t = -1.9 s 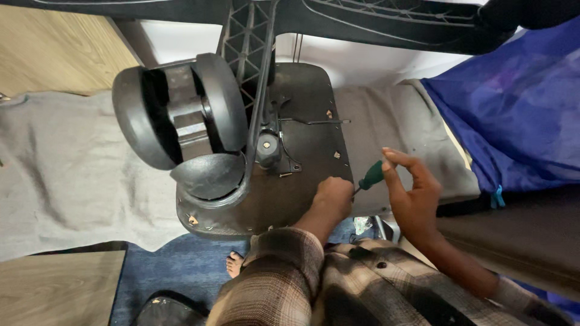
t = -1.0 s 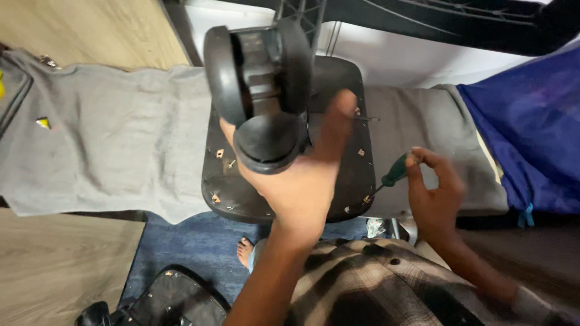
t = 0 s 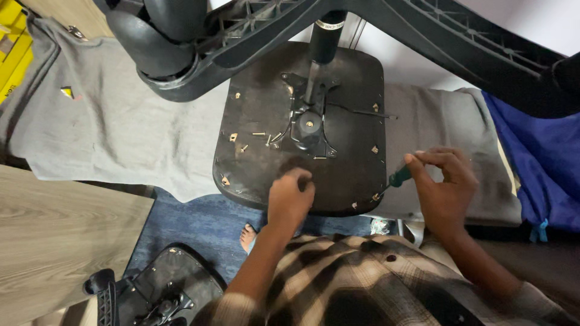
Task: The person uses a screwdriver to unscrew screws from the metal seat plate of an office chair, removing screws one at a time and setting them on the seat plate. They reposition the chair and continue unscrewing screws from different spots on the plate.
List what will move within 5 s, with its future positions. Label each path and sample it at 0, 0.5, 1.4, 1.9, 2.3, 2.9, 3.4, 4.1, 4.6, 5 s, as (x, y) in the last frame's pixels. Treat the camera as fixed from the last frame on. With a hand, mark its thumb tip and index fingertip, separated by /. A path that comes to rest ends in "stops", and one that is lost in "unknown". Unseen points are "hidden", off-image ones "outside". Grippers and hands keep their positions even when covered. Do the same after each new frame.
green-handled screwdriver: (401, 176) (399, 174) (405, 169) (403, 172) (403, 171) (405, 167) (409, 166) (409, 171) stops
left hand: (311, 182)/(307, 174) (306, 200)/(300, 174) (299, 204)/(300, 180) (299, 202)/(300, 179) (294, 207)/(299, 180) (295, 201)/(297, 183) (293, 196)/(289, 164) (291, 194)/(287, 159) stops
right hand: (410, 159)/(418, 156) (412, 159)/(421, 157) (420, 153)/(431, 152) (420, 157)/(428, 155) (420, 155)/(432, 154) (425, 155)/(436, 148) (428, 155)/(437, 149) (425, 157)/(436, 158) (425, 158)/(434, 158) (418, 159)/(429, 156)

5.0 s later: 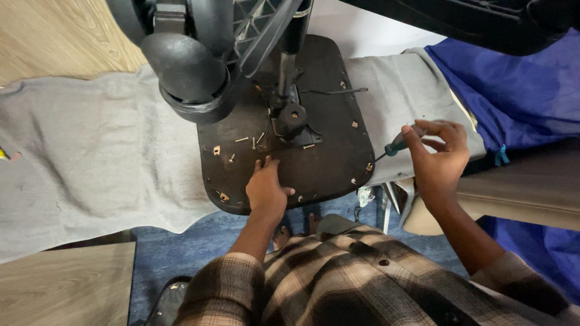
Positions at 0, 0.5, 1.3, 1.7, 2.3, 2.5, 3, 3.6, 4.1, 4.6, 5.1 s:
green-handled screwdriver: (397, 144) (396, 144) (400, 139) (401, 137) (402, 142) (398, 143) (400, 138) (400, 138) (397, 135) (397, 132) (400, 137)
left hand: (290, 194)/(276, 160) (292, 192)/(276, 159) (292, 194)/(277, 159) (294, 185)/(274, 161) (294, 183)/(275, 161) (315, 182)/(311, 179) (403, 156)/(402, 117) (410, 143)/(415, 111) (405, 142)/(415, 112) (408, 143)/(412, 112) (406, 144)/(412, 117)
right hand: (407, 131)/(416, 125) (406, 129)/(415, 124) (416, 122)/(423, 116) (418, 129)/(425, 117) (421, 132)/(427, 117) (409, 131)/(420, 125) (410, 131)/(418, 121) (403, 136)/(408, 129) (402, 137)/(404, 126) (400, 135)/(409, 125) (401, 138)/(411, 129)

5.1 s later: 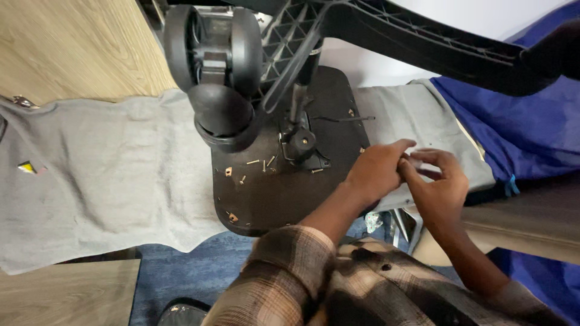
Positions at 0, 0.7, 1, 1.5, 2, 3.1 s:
left hand: (410, 168)/(415, 143) (404, 174)/(409, 145) (404, 173)/(408, 142) (407, 170)/(404, 139) (405, 170)/(404, 135) (406, 176)/(411, 139)

